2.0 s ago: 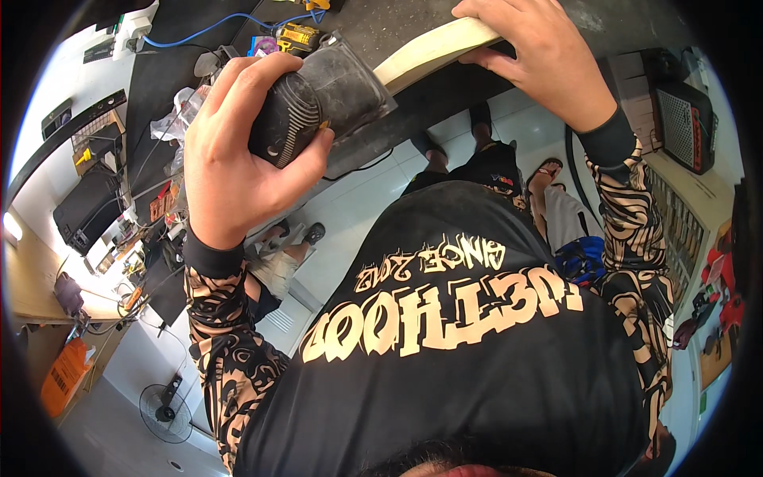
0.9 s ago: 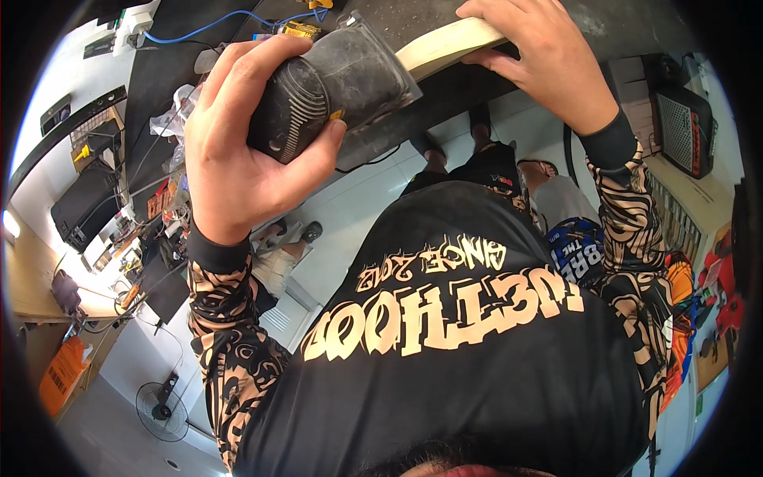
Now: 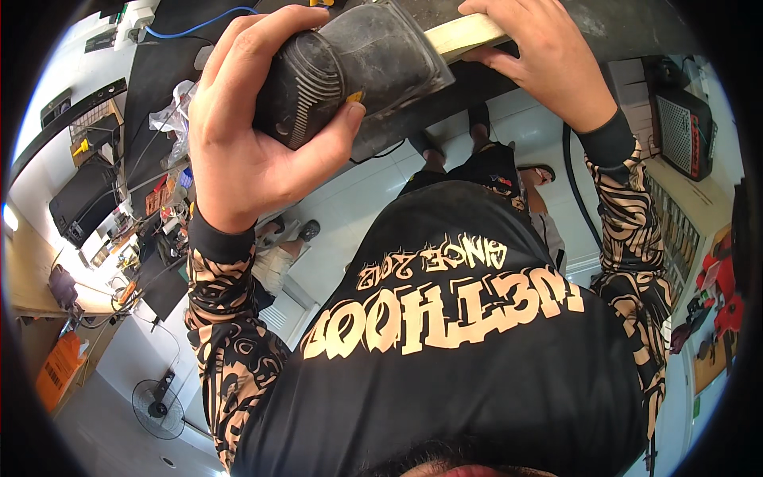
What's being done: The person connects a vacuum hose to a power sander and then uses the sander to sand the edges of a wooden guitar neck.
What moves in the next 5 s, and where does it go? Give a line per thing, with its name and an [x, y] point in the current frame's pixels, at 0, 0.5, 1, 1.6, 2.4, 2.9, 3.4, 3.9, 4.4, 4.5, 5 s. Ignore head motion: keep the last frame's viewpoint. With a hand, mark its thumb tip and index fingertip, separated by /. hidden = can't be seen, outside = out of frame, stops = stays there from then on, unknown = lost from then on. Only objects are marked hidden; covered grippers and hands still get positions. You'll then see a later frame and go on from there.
black power sander: [352, 72] [369, 65] [382, 60] [370, 67] [404, 80] [438, 70] [450, 70] [355, 108] [413, 94] [434, 90] [346, 105]
curved pale wooden piece: [453, 38] [470, 29] [473, 31] [465, 39] [471, 50] [481, 50] [482, 51] [446, 57] [463, 52] [468, 51] [442, 60]
left hand: [331, 102]/[325, 12] [343, 99]/[334, 4] [356, 101]/outside [342, 109]/[342, 0] [369, 118]/outside [395, 107]/outside [412, 105]/outside [321, 155]/[309, 58] [388, 126]/[418, 6] [415, 119]/outside [317, 149]/[309, 63]
right hand: [481, 52]/[478, 11] [495, 43]/[494, 6] [490, 44]/[492, 11] [479, 52]/[485, 17] [479, 65]/[480, 35] [476, 69]/[481, 39] [472, 70]/[473, 37] [462, 72]/[467, 42] [461, 69]/[455, 38] stops

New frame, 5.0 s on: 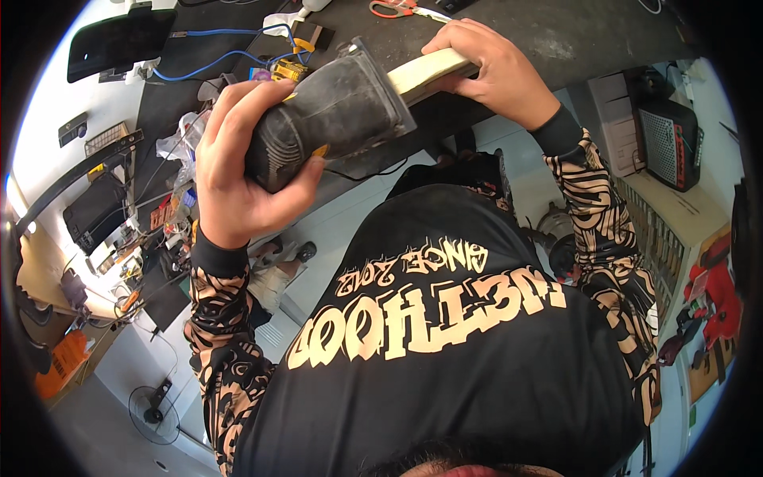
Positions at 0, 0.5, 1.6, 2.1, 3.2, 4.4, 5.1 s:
black power sander: [328, 114] [334, 118] [320, 148] [286, 151] [268, 166] [260, 185] [250, 197]
curved pale wooden piece: [420, 74] [423, 75] [409, 85] [389, 95] [377, 103] [368, 108] [374, 109]
left hand: [305, 155]/[294, 79] [317, 153]/[326, 59] [310, 185]/[290, 107] [277, 185]/[247, 130] [264, 191]/[246, 148] [256, 202]/[241, 159] [246, 220]/[227, 190]
right hand: [438, 80]/[431, 51] [420, 92]/[413, 65] [407, 98]/[400, 73] [412, 99]/[407, 70] [419, 96]/[409, 66] [424, 94]/[413, 62] [454, 81]/[441, 53]

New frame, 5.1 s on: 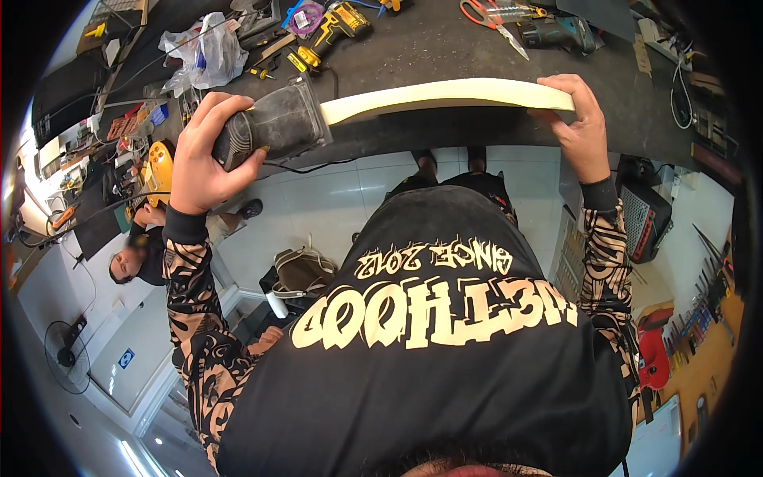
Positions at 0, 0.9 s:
black power sander: [274, 124] [310, 115]
left hand: [254, 151]/[251, 102] [292, 145]/[301, 87]

